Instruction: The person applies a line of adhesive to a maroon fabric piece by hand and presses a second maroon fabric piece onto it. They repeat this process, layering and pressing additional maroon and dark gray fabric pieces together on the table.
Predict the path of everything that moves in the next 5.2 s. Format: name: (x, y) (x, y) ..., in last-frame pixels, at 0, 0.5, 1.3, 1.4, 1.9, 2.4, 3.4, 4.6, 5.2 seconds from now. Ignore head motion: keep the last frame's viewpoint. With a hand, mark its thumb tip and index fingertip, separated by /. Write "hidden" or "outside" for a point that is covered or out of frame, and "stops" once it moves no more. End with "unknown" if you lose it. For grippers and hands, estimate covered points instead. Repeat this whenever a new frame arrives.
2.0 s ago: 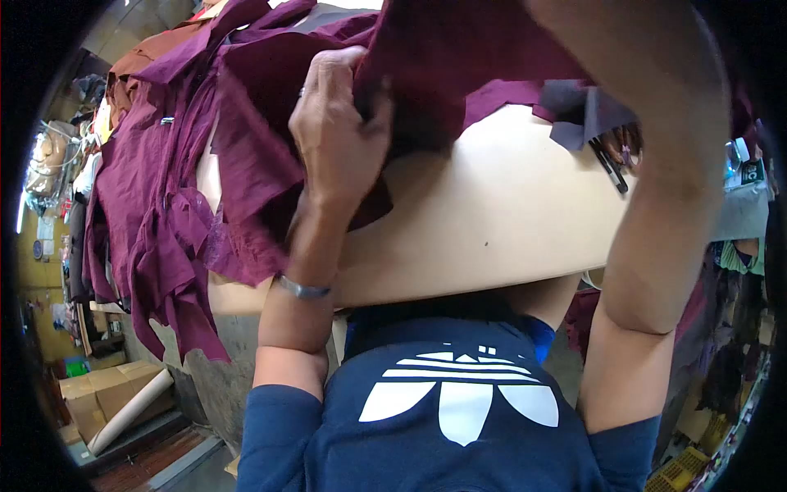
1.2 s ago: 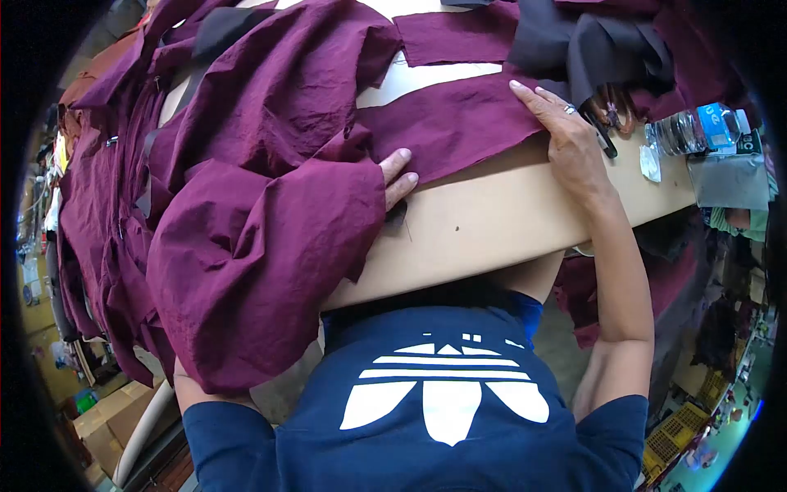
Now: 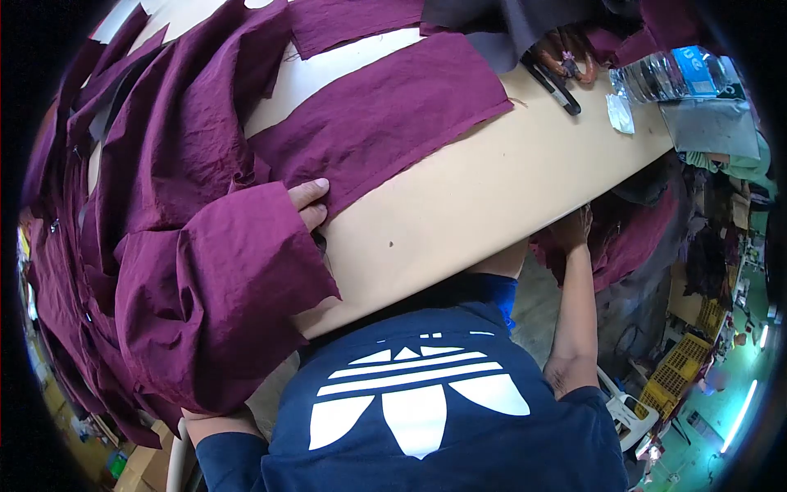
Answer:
maroon fabric garment piece: (240, 178) (229, 190) (243, 195) stops
left hand: (342, 235)/(331, 171) (336, 264)/(318, 196) (341, 276)/(324, 207) (342, 276)/(325, 207) (332, 262)/(323, 196) (327, 251)/(325, 190) (299, 247)/(309, 190) (293, 237)/(309, 181) (305, 231)/(321, 174)
right hand: (543, 211)/(561, 185) (552, 224)/(568, 197) (526, 147)/(503, 100) (519, 143)/(505, 99) (529, 136)/(507, 98) (525, 135)/(492, 96) (469, 170)/(417, 135) (372, 232)/(343, 200) (584, 220)/(579, 198)

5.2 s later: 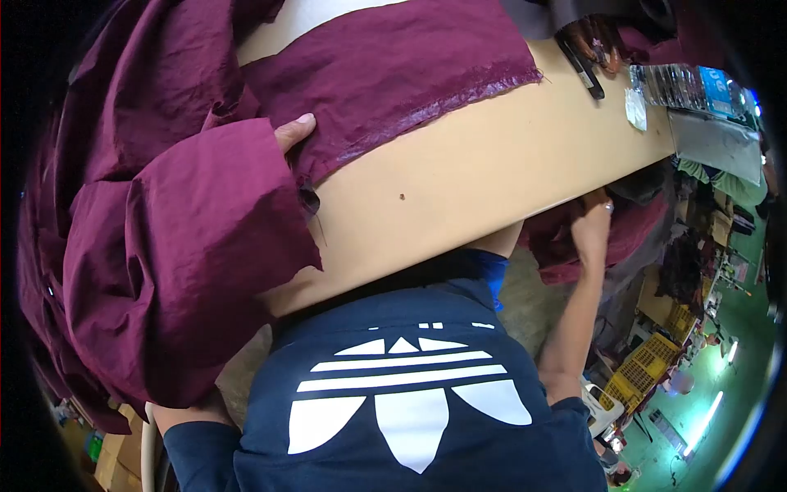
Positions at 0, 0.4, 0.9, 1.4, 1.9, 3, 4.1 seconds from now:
maroon fabric garment piece: (221, 141) (217, 146) (214, 152) (206, 162) (213, 158) (212, 149) (205, 139)
left hand: (289, 183)/(316, 117) (293, 186)/(317, 119) (293, 193)/(316, 126) (281, 209)/(314, 134) (274, 203)/(299, 133) (307, 183)/(325, 127) (286, 172)/(307, 119)
right hand: (582, 207)/(580, 184) (548, 194)/(559, 176) (595, 212)/(602, 193) (385, 193)/(406, 106) (335, 249)/(311, 164) (317, 249)/(330, 177) (325, 239)/(361, 157)

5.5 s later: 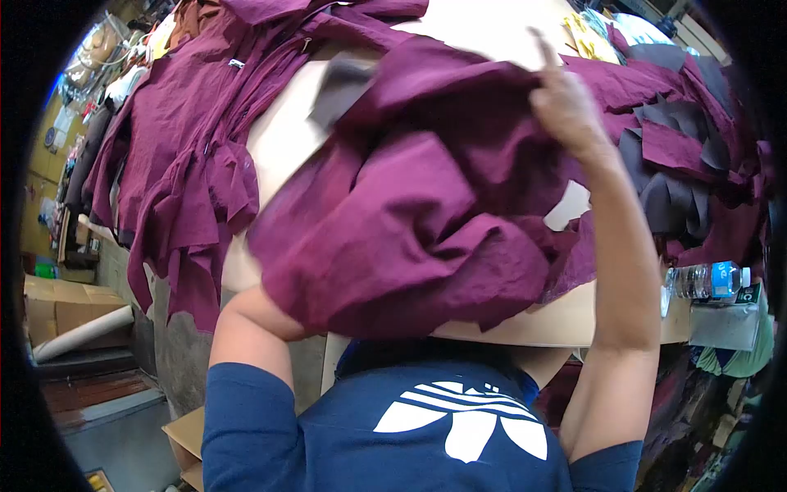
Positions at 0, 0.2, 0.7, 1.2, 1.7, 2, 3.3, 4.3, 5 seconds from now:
maroon fabric garment piece: (424, 184) (504, 145) (317, 107) (329, 77) (386, 111) (337, 122) (400, 146) (419, 162) (425, 183)
left hand: (497, 249)/(520, 229) (479, 203)/(504, 182) (207, 16)/(214, 5) (431, 70)/(421, 61) (458, 170)/(468, 163) (423, 207)/(430, 182) (439, 160)/(434, 120) (472, 183)/(473, 140) (490, 201)/(497, 165)
right hand: (544, 92)/(536, 44) (659, 104)/(674, 61) (582, 244)/(607, 192) (577, 244)/(589, 210) (503, 180)/(498, 124) (521, 122)/(513, 44) (546, 149)/(551, 102) (526, 123)/(524, 82) (534, 190)/(553, 139)

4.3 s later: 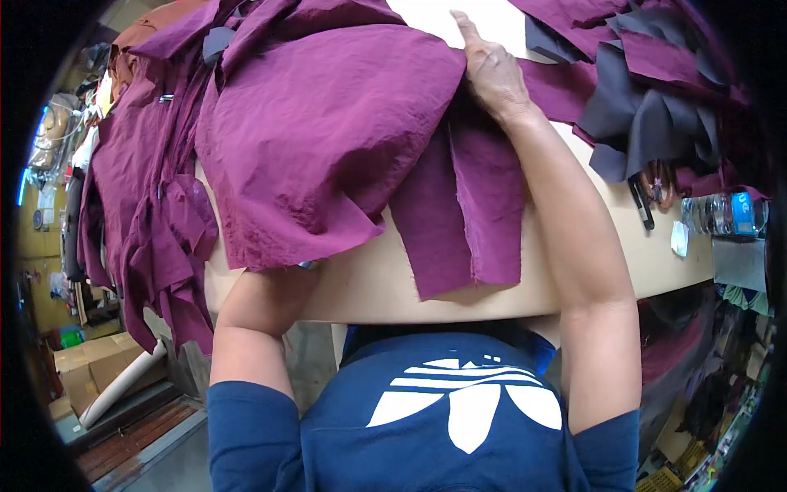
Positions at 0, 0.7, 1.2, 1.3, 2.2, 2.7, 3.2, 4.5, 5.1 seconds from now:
maroon fabric garment piece: (357, 135) (364, 159) (370, 163) (373, 165) (374, 179) (384, 187) (383, 187) (393, 188) (391, 185)
left hand: (419, 143)/(407, 94) (447, 158)/(443, 114) (438, 159)/(439, 131) (443, 167)/(446, 141) (451, 232)/(480, 221) (461, 265)/(491, 246) (456, 283)/(490, 261) (465, 272)/(500, 260) (463, 273)/(501, 251)
right hand: (475, 58)/(459, 13) (497, 133)/(505, 68) (517, 150)/(526, 81) (519, 147)/(533, 82) (538, 204)/(550, 151) (537, 226)/(553, 176) (543, 240)/(560, 187) (545, 245)/(560, 189) (543, 213)/(550, 162)

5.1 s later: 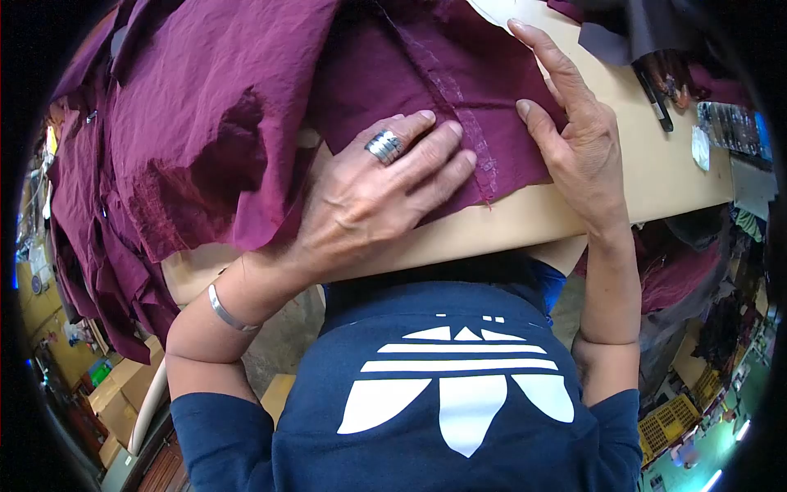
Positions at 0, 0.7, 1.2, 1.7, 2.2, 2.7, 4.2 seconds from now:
maroon fabric garment piece: (289, 105) (288, 103) (286, 109) (282, 111) (285, 112) (290, 111) (297, 77)
left hand: (423, 198)/(470, 161) (404, 147)/(458, 125) (404, 145)/(458, 121) (409, 157)/(459, 130) (403, 145)/(438, 118) (409, 156)/(456, 125) (386, 89)/(442, 70)
right hand: (525, 101)/(518, 24) (529, 104)/(535, 30) (472, 224)/(435, 201) (471, 219)/(440, 186) (493, 128)/(526, 27) (512, 72)/outside (490, 17)/outside

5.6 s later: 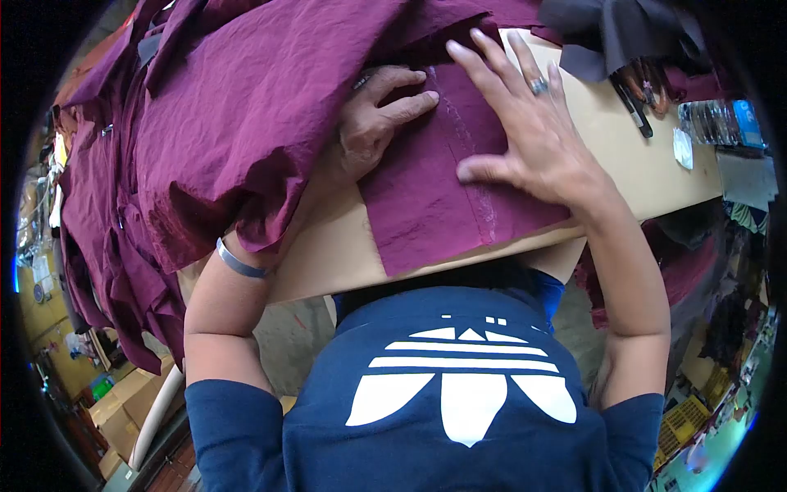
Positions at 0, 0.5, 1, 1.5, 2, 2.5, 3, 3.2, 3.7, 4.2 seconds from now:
maroon fabric garment piece: (320, 105) (316, 92) (315, 95) (304, 69) (308, 58) (321, 63) (318, 74) stops
left hand: (398, 110)/(437, 92) (389, 89)/(412, 68) (394, 92)/(414, 69) (381, 29)/(402, 11) outside (409, 8)/outside (382, 28)/outside (376, 25)/outside (405, 50)/(384, 3) (392, 39)/(377, 4)
right hand: (467, 153)/(455, 49) (460, 22)/outside (477, 19)/outside (442, 107)/(422, 83) (436, 106)/(411, 66) (420, 88)/(408, 60) (485, 237)/(456, 208) (467, 214)/(430, 189) (437, 236)/(399, 213) (625, 242)/(643, 227)

